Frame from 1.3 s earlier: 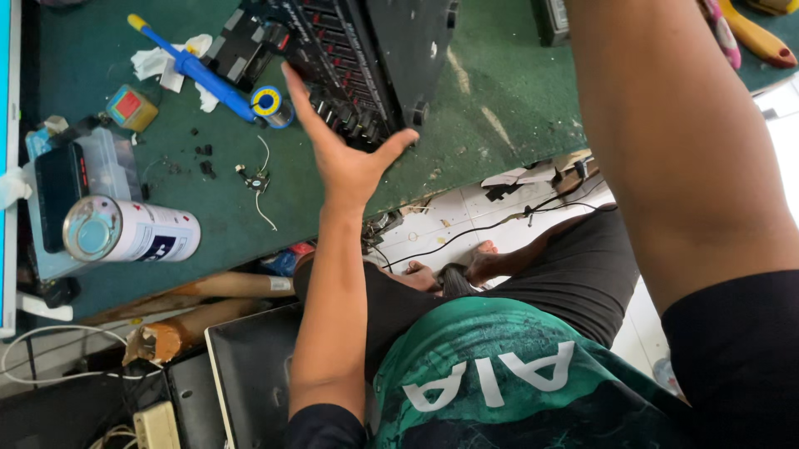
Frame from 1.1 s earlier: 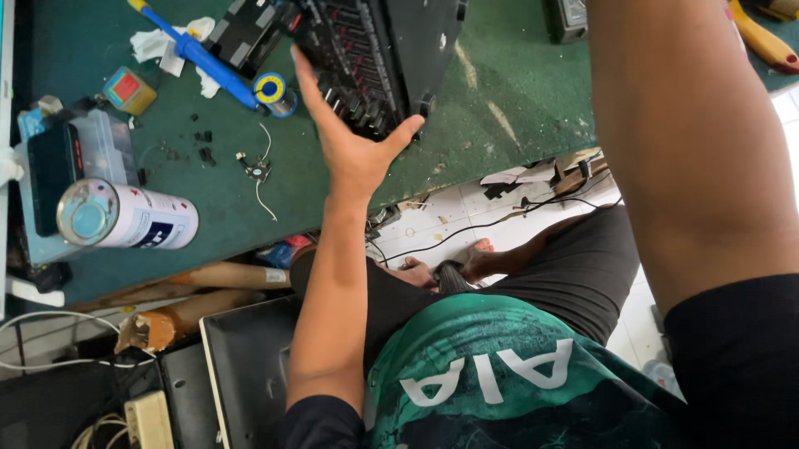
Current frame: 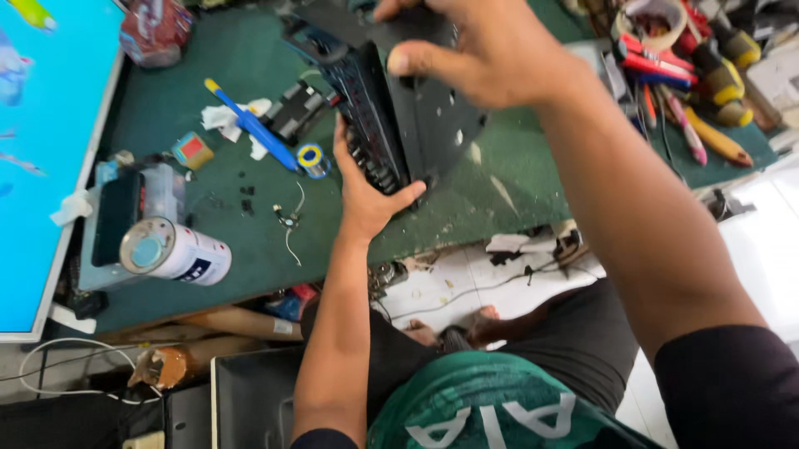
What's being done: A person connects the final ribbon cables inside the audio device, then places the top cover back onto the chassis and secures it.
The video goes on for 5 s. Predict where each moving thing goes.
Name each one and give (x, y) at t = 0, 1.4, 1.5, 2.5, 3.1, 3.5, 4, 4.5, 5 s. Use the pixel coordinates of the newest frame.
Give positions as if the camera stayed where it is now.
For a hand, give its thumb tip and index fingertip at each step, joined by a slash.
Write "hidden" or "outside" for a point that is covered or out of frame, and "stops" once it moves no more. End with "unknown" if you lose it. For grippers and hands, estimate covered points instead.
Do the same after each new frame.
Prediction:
black open audio amplifier chassis: (406, 106) (422, 108) (423, 111) (423, 114) (420, 120) (429, 111) (425, 104) (428, 96) (433, 97)
left hand: (422, 189)/(338, 126) (402, 105)/(364, 61) (404, 108)/(364, 61) (400, 118)/(364, 66) (416, 137)/(368, 61) (409, 123)/(369, 63) (408, 123)/(374, 58) (404, 150)/(291, 83) (419, 181)/(323, 123)
right hand: (397, 67)/(389, 21) (404, 84)/(383, 52) (405, 84)/(386, 53) (399, 85)/(385, 52) (413, 23)/(400, 32) (431, 99)/(416, 20) (417, 96)/(409, 45) (573, 23)/(582, 1) (490, 101)/(510, 59)

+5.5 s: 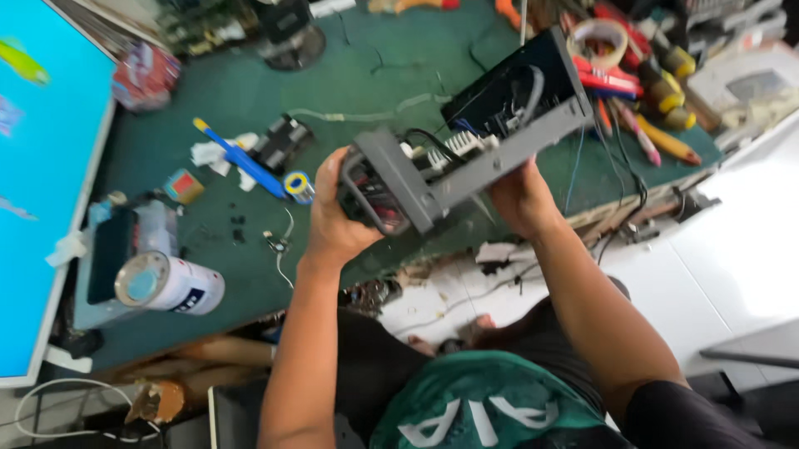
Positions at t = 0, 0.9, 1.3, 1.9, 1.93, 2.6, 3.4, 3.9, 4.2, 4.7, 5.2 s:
black open audio amplifier chassis: (462, 143) (471, 255) (454, 259) (408, 245) (407, 244) (425, 246) (431, 256) (434, 242) (432, 242) (436, 249) (427, 245)
left hand: (402, 230)/(338, 166) (399, 286)/(378, 260) (388, 357)/(381, 327) (363, 322)/(351, 295) (363, 321)/(350, 294) (374, 318)/(362, 290) (374, 294)/(354, 266) (382, 296)/(357, 270) (383, 296)/(359, 271) (379, 300)/(353, 274) (366, 310)/(346, 282)
right hand: (538, 168)/(508, 144) (608, 314)/(555, 273) (596, 312)/(544, 272) (558, 203)/(554, 194) (552, 170)/(560, 168) (555, 205)/(583, 202) (442, 321)/(439, 329) (454, 318)/(452, 313) (453, 322)/(450, 316) (450, 322)/(451, 327) (456, 342)/(462, 338)

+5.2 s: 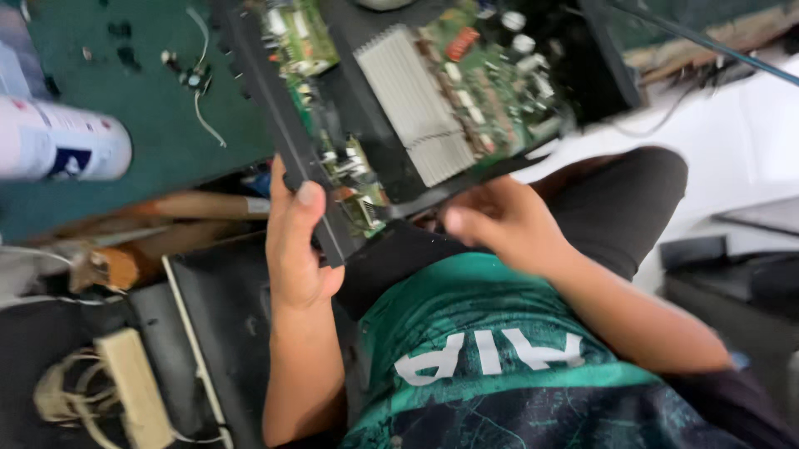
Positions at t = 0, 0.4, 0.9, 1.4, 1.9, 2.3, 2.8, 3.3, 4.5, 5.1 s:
black open audio amplifier chassis: (418, 81) (430, 83) (434, 88) (437, 94) (439, 95) (436, 90) (435, 89) (430, 93) (448, 73) (437, 75)
left hand: (317, 188)/(290, 138) (337, 211)/(315, 143) (341, 207)/(318, 142) (341, 193)/(311, 132) (350, 190)/(314, 137) (358, 185)/(318, 131) (364, 183)/(324, 127) (367, 191)/(329, 142) (380, 198)/(333, 139) (337, 175)/(303, 121)
right hand: (449, 228)/(458, 218) (451, 239)/(465, 239) (449, 227)/(474, 249) (449, 248)/(448, 227) (452, 215)/(440, 231) (455, 206)/(437, 233) (448, 208)/(444, 240) (449, 219)/(450, 251) (581, 153)/(588, 142) (585, 132)/(591, 107)

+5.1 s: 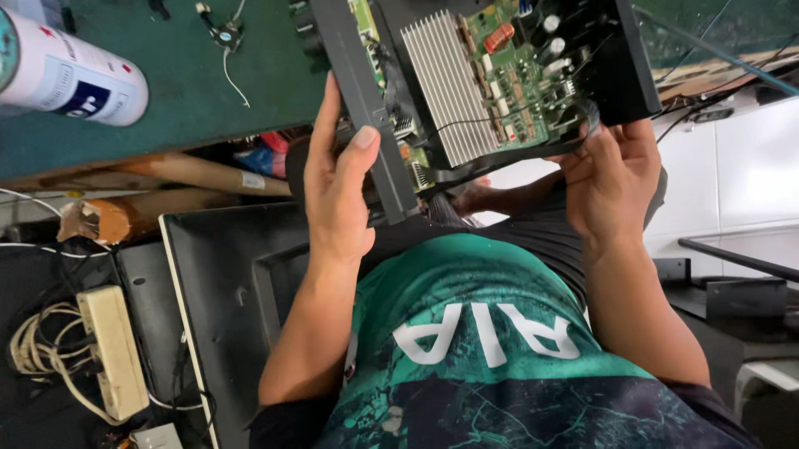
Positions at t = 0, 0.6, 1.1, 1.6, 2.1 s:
black open audio amplifier chassis: (468, 62) (464, 64) (467, 75) (473, 83) (461, 66)
left hand: (366, 142)/(334, 89) (378, 139)/(340, 84) (370, 145)/(336, 96) (378, 156)/(342, 109) (394, 170)/(351, 106)
right hand: (593, 137)/(602, 115) (585, 154)/(583, 133) (454, 204)/(457, 237) (467, 211)/(481, 235) (496, 210)/(496, 195)

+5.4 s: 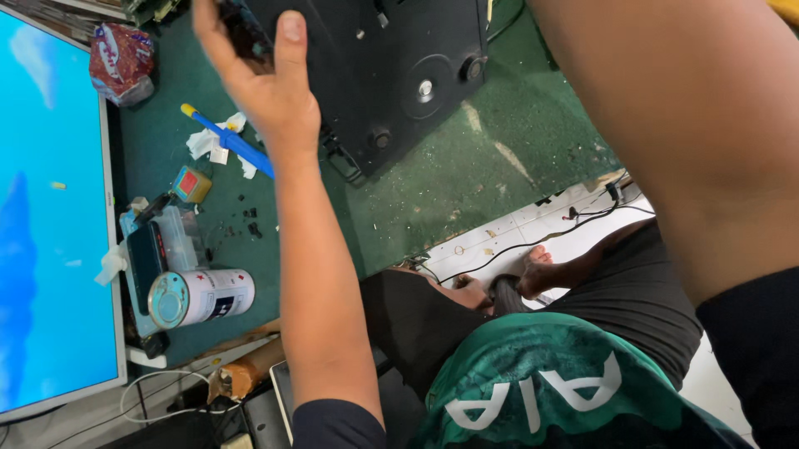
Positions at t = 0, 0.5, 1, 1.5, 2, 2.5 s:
black open audio amplifier chassis: (381, 62) (374, 56) (363, 66) (371, 75) (376, 79) (380, 65)
left hand: (285, 34)/outside (265, 67)/(211, 16) (286, 126)/(241, 87) (317, 134)/(251, 92) (325, 140)/(247, 103) (293, 119)/(224, 78)

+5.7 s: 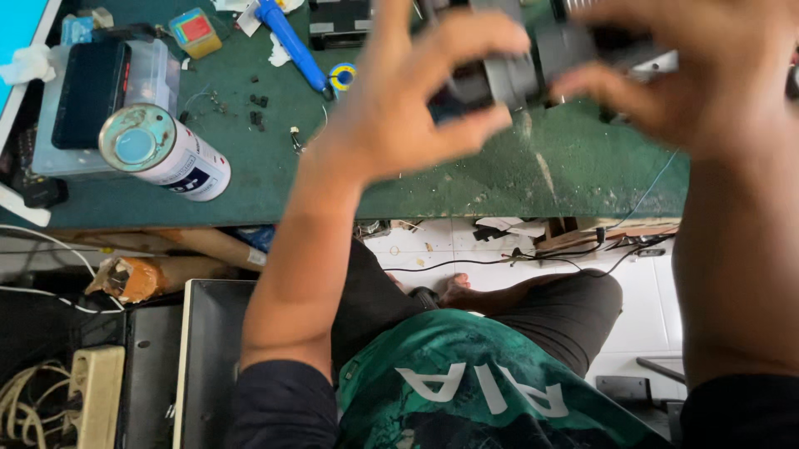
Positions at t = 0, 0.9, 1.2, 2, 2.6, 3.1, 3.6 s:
black open audio amplifier chassis: (574, 62) (512, 175) (516, 180) (521, 174) (521, 175) (514, 174) (514, 178)
left hand: (500, 116)/(514, 49) (448, 278)/(412, 235) (467, 322)/(420, 245) (406, 264)/(404, 221) (427, 265)/(422, 234) (440, 263)/(417, 232) (449, 264)/(423, 232)

